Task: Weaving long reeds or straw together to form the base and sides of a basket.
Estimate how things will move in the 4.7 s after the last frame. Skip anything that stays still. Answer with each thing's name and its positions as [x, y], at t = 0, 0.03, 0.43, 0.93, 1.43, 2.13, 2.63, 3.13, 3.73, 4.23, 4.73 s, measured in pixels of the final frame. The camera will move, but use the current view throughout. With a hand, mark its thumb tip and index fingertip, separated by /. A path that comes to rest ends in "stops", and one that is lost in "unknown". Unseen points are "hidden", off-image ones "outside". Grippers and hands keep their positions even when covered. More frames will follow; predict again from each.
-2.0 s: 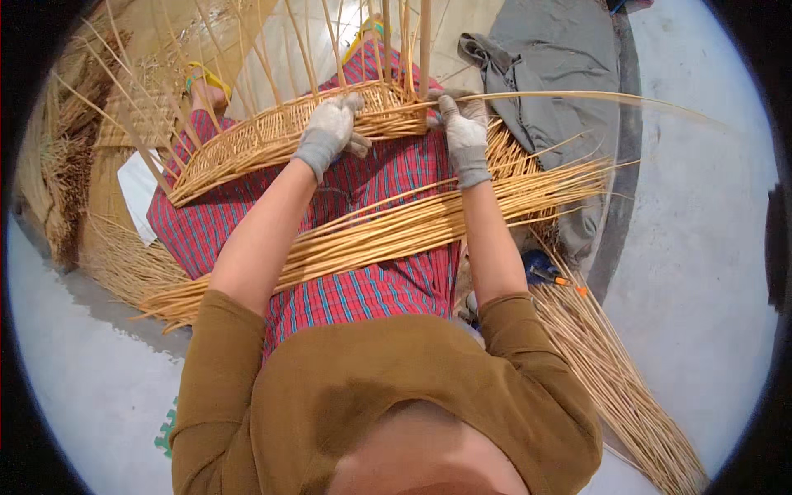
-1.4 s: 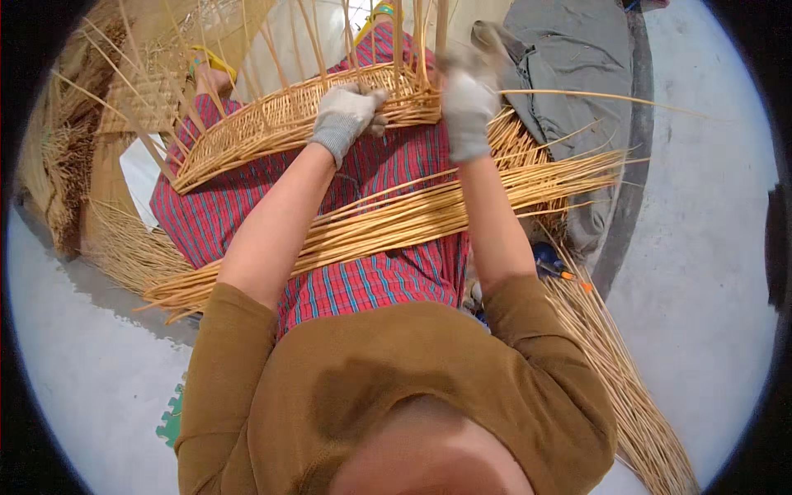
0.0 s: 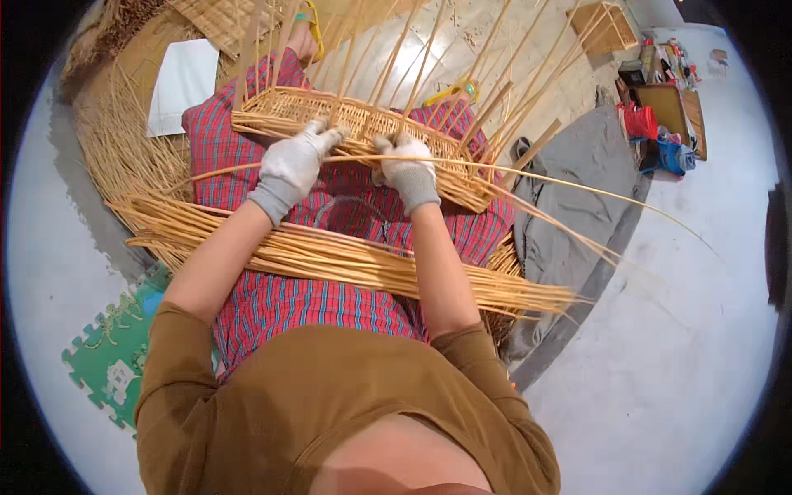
unfinished wicker basket: [361, 136] [362, 134] [359, 133] [360, 134] [363, 134] [366, 135] [371, 139] [377, 139] [387, 142] [364, 133] [370, 140]
long weaving reed: [476, 165] [479, 167] [452, 170] [524, 195] [513, 212] [407, 102] [447, 171] [454, 137] [589, 219] [532, 176] [583, 172]
left hand: [319, 150]/[342, 131] [317, 150]/[340, 133] [334, 162]/[351, 149] [314, 147]/[325, 109] [360, 115]/[357, 104] [375, 132]/[369, 139] [393, 122]/[364, 105] [431, 152]/[420, 161] [438, 116]/[438, 94] [475, 171]/[467, 167] [279, 196]/[281, 186]
right hand: [382, 139]/[397, 137] [380, 139]/[394, 142] [388, 171]/[400, 138] [491, 177]/[494, 174] [460, 190]/[466, 191] [409, 54]/[412, 35] [468, 172]/[463, 167] [456, 104]/[469, 69] [523, 193]/[531, 192] [543, 147]/[559, 134] [450, 221]/[453, 221]

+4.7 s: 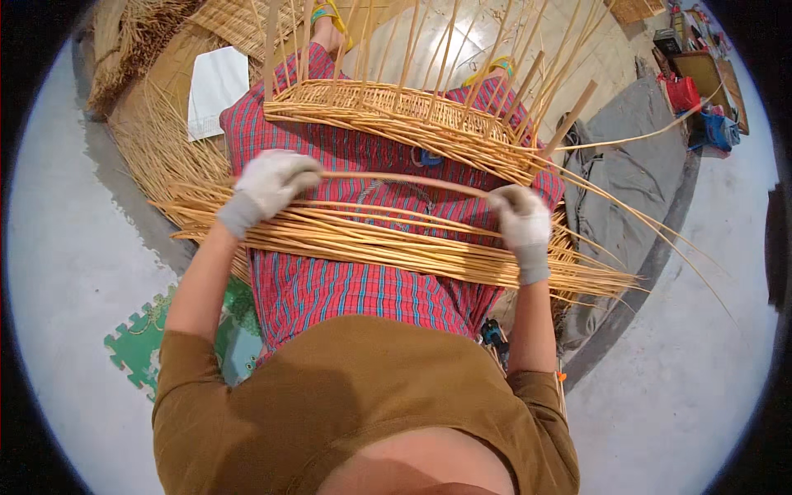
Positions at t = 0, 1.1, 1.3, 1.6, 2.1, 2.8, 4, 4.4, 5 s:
long weaving reed: [415, 179] [575, 202] [579, 205] [570, 167] [406, 33] [604, 129] [565, 162] [550, 149] [590, 190]
left hand: [315, 182]/[317, 172] [333, 60]/[344, 31] [384, 99]/[376, 99] [386, 116]/[383, 122] [377, 100]/[365, 102] [393, 97]/[373, 107] [449, 96]/[428, 82] [488, 140]/[473, 144] [462, 126]/[462, 114]
right hand: [492, 198]/[496, 198] [558, 189]/[559, 184] [555, 186]/[555, 179] [544, 147]/[544, 146] outside [464, 132]/[441, 134] [529, 151]/[528, 150] [541, 132]/[553, 128] [561, 169]/[553, 166]

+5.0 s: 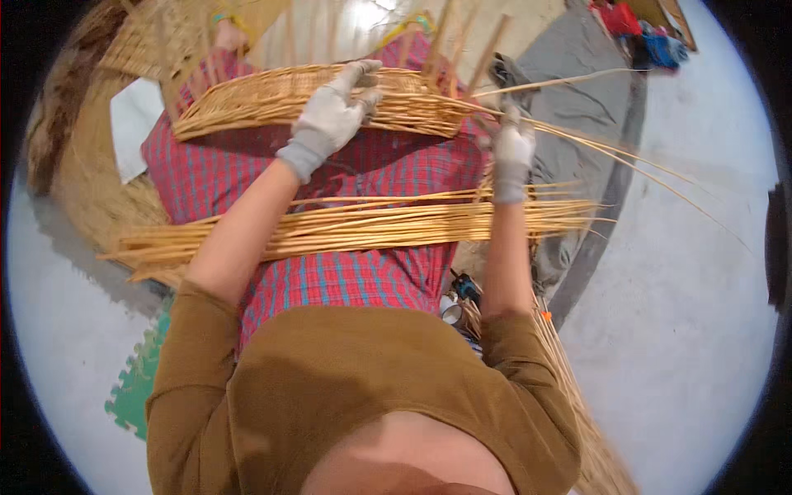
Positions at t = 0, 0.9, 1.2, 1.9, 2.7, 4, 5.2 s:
unfinished wicker basket: [322, 99] [281, 94] [289, 87] [302, 93] [304, 89] [314, 89] [328, 92]
long weaving reed: hidden [431, 81] [463, 124] [436, 108] [364, 86] [396, 36] [422, 43]
left hand: [374, 88]/[375, 75] [219, 109]/[220, 95] [201, 109]/[215, 73] [257, 87]/[261, 100] [265, 84]/[265, 101] [321, 91]/[307, 100] [391, 79]/[377, 98]
right hand: [494, 108]/[486, 106] [403, 69]/[407, 64] [377, 97]/[384, 95] [367, 98]/[370, 96] [365, 72]/[345, 80] [383, 22]/outside [416, 22]/[430, 8]

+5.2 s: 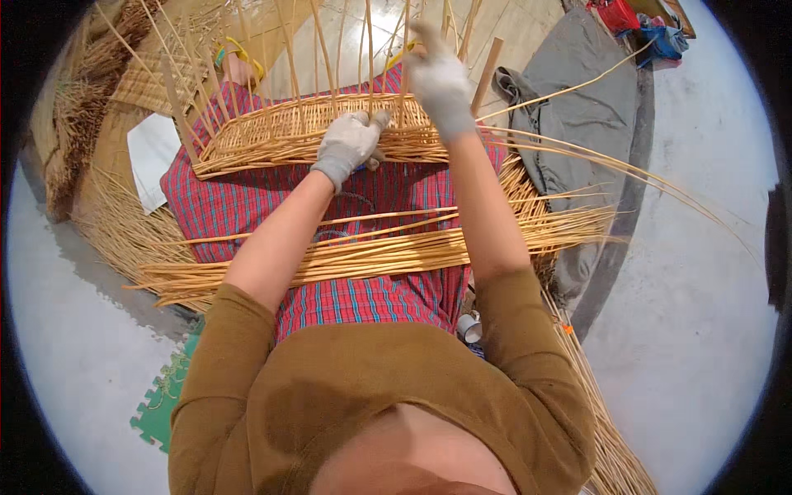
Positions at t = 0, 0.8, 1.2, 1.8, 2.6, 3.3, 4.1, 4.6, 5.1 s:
unfinished wicker basket: [332, 130] [336, 133] [325, 133] [312, 132] [310, 135] [315, 134] [322, 124] [329, 123] [338, 135]
long weaving reed: [415, 74] [542, 136] [521, 131] hidden hidden hidden hidden hidden hidden
left hand: [390, 113]/[379, 131] [392, 76]/[379, 67] [444, 110]/[438, 117] [329, 222]/[328, 213] [252, 155]/[248, 115] [207, 132]/[191, 106] [347, 138]/[356, 91] [303, 140]/[311, 81] [243, 166]/[232, 140]
right hand: [406, 53]/[418, 38] [505, 117]/[506, 114] [482, 67]/[491, 53] [331, 133]/[333, 100] [281, 163]/[286, 116] [317, 137]/[332, 94] [352, 143]/[376, 86] [371, 137]/[393, 75] [432, 153]/[455, 103]

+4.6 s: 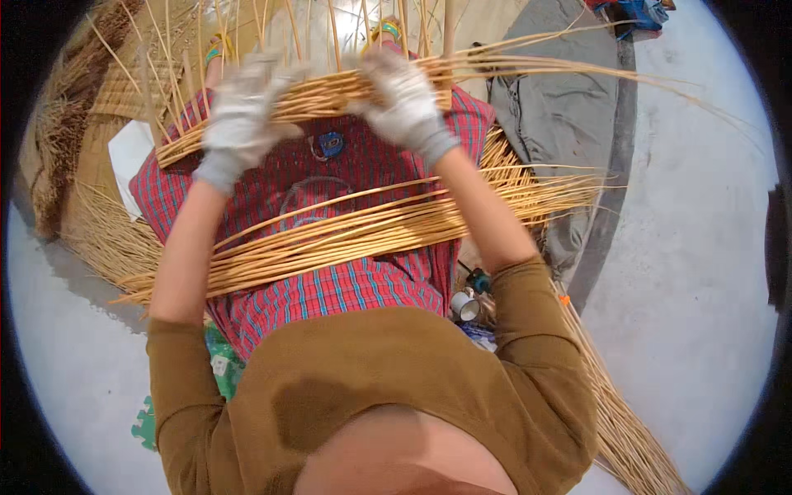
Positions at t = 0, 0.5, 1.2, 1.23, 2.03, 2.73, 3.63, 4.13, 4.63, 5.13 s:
unfinished wicker basket: [307, 99] [322, 108] [323, 47] [323, 48] [315, 40] [319, 102] [311, 118] [312, 126] [319, 111] [313, 105]
small blue tape measure: [329, 145] [329, 145] [329, 145] [329, 145] [329, 145] hidden hidden hidden hidden [358, 146]
left hand: [282, 119]/[287, 58] [224, 152]/[211, 127] [211, 70]/[208, 51] [216, 76]/[216, 57] [204, 74]/[204, 48] [229, 152]/[223, 129] [233, 167]/[226, 142] [232, 173]/[225, 149] [232, 159]/[225, 135] [361, 192]/[355, 145]
right hand: [351, 110]/[370, 46] [415, 124]/[436, 73] [414, 38]/[441, 18] [406, 47]/[434, 23] [418, 35]/[444, 25] [413, 103]/[440, 86] [310, 133]/[303, 123] [315, 152]/[307, 144] [301, 157]/[296, 148] [373, 113]/[344, 119]

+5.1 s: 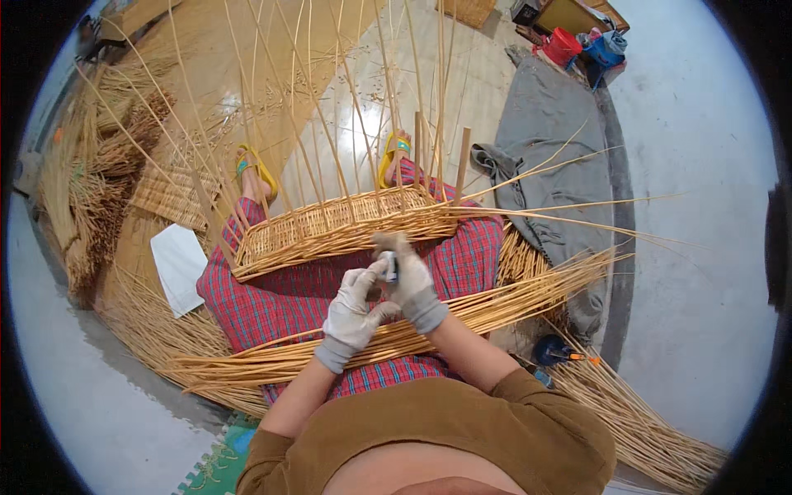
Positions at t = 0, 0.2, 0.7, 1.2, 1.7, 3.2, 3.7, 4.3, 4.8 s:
unfinished wicker basket: [344, 230] [344, 230] [344, 230] [344, 230] [344, 230] [331, 225] [321, 227] [335, 227] [339, 234]
small blue tape measure: [389, 266] [366, 281] [382, 276] [500, 133] [479, 132] [429, 273] hidden hidden hidden
left hand: [397, 305]/[387, 268] [359, 283]/[358, 267] [371, 278]/[362, 270] [189, 174]/[191, 164] [186, 173]/[188, 167] [433, 233]/[448, 185] [434, 233]/[443, 186] [422, 132]/[411, 127] [224, 247]/[222, 246]
right hand: [398, 239]/[375, 245] [368, 267]/[356, 267] [379, 285]/[361, 258] [495, 132]/[498, 125] [476, 135]/[466, 126] [496, 184]/[493, 171] [467, 216]/[458, 210] [427, 192]/[446, 189] [436, 199]/[450, 200]

